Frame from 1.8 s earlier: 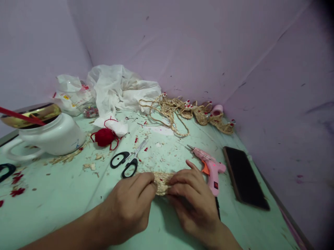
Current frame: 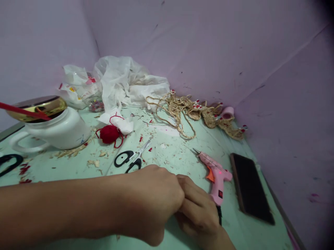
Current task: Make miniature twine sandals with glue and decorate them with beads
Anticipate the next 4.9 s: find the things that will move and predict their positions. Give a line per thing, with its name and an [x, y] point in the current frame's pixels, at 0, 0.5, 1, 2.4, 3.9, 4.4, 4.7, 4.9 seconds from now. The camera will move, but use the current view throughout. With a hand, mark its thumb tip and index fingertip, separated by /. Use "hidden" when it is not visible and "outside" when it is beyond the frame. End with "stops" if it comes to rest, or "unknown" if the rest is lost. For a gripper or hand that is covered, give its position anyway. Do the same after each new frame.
miniature twine sandal: hidden [162, 198] hidden [163, 196] [166, 189] [165, 159] [167, 170] [162, 170]
left hand: [156, 220]/[153, 220] [148, 194]/[143, 205] [148, 205]/[146, 209] [157, 190]/[156, 195] [159, 182]/[158, 183] [157, 168]/[151, 168] [165, 180]/[159, 177] [166, 183]/[162, 182]
right hand: [177, 200]/[168, 211] [174, 200]/[165, 207] [173, 200]/[166, 208] [173, 198]/[165, 206] [172, 183]/[174, 166] [177, 180]/[173, 169] [170, 187]/[167, 177] [173, 190]/[166, 180]

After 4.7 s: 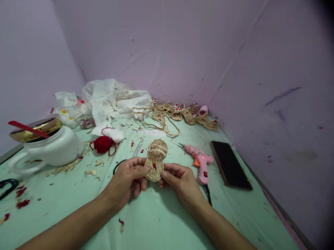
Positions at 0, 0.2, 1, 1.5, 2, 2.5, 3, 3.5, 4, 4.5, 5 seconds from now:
miniature twine sandal: [156, 160] [151, 161] [151, 161] [152, 162] [156, 159] [159, 159] [156, 159] [156, 167] [154, 167] [159, 164] [159, 165]
left hand: [153, 167]/[150, 168] [155, 170]/[153, 172] [156, 169]/[152, 174] [158, 171]/[152, 176] [157, 173]/[157, 169] [152, 168]/[148, 168] [150, 165]/[146, 165] [160, 181]/[156, 183] [160, 181]/[156, 183] [153, 175]/[153, 180] [151, 176]/[151, 181]
right hand: [159, 172]/[157, 168] [160, 173]/[156, 169] [159, 171]/[158, 175] [159, 173]/[160, 176] [163, 168]/[163, 171] [163, 169]/[163, 172] [166, 169]/[165, 169] [165, 181]/[164, 181] [164, 181]/[163, 181] [169, 177]/[169, 177] [169, 177]/[168, 178]

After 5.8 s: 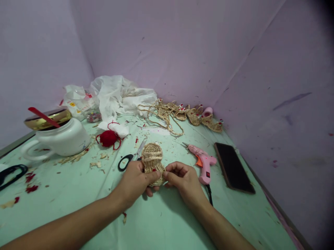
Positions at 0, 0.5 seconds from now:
miniature twine sandal: [153, 164] [161, 166]
left hand: [164, 174]/[161, 175] [150, 160]/[146, 168]
right hand: [163, 173]/[166, 174] [172, 172]/[174, 174]

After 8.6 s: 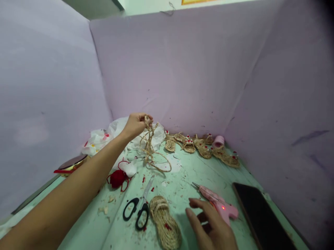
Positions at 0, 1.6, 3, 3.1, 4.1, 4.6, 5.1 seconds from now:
long piece of twine: [150, 147] [150, 138] [159, 165] [159, 166] [155, 167] stops
left hand: [152, 121]/[153, 121] [127, 107]/[125, 105] [168, 223]/[163, 236] [168, 226]/[163, 239] [151, 214]/[148, 226] [166, 229]/[162, 246] [170, 228]/[170, 248]
right hand: [191, 211]/[189, 205] [198, 138]/[199, 141] [174, 210]/[176, 212] [174, 213]/[176, 214] [173, 232]/[177, 224] [168, 228]/[172, 220] [170, 220]/[173, 221]

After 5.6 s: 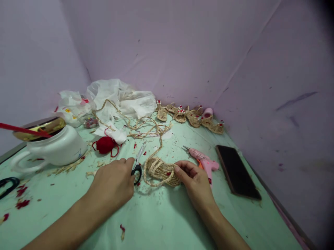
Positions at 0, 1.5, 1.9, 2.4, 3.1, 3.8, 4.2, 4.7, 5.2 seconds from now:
black-handled scissors: [137, 163] [146, 185] [149, 186] [154, 188] [152, 188] [159, 191] [152, 183] [160, 192] [137, 191]
left hand: [132, 173]/[131, 171] [135, 195]/[148, 188] unknown
right hand: [173, 167]/[174, 169] [171, 171]/[169, 169] [171, 170]/[169, 167] [174, 171]/[172, 170] [173, 172]/[171, 172] [173, 172]/[173, 172] [171, 173]/[170, 173] [172, 169]/[171, 166] [176, 165]/[178, 159]

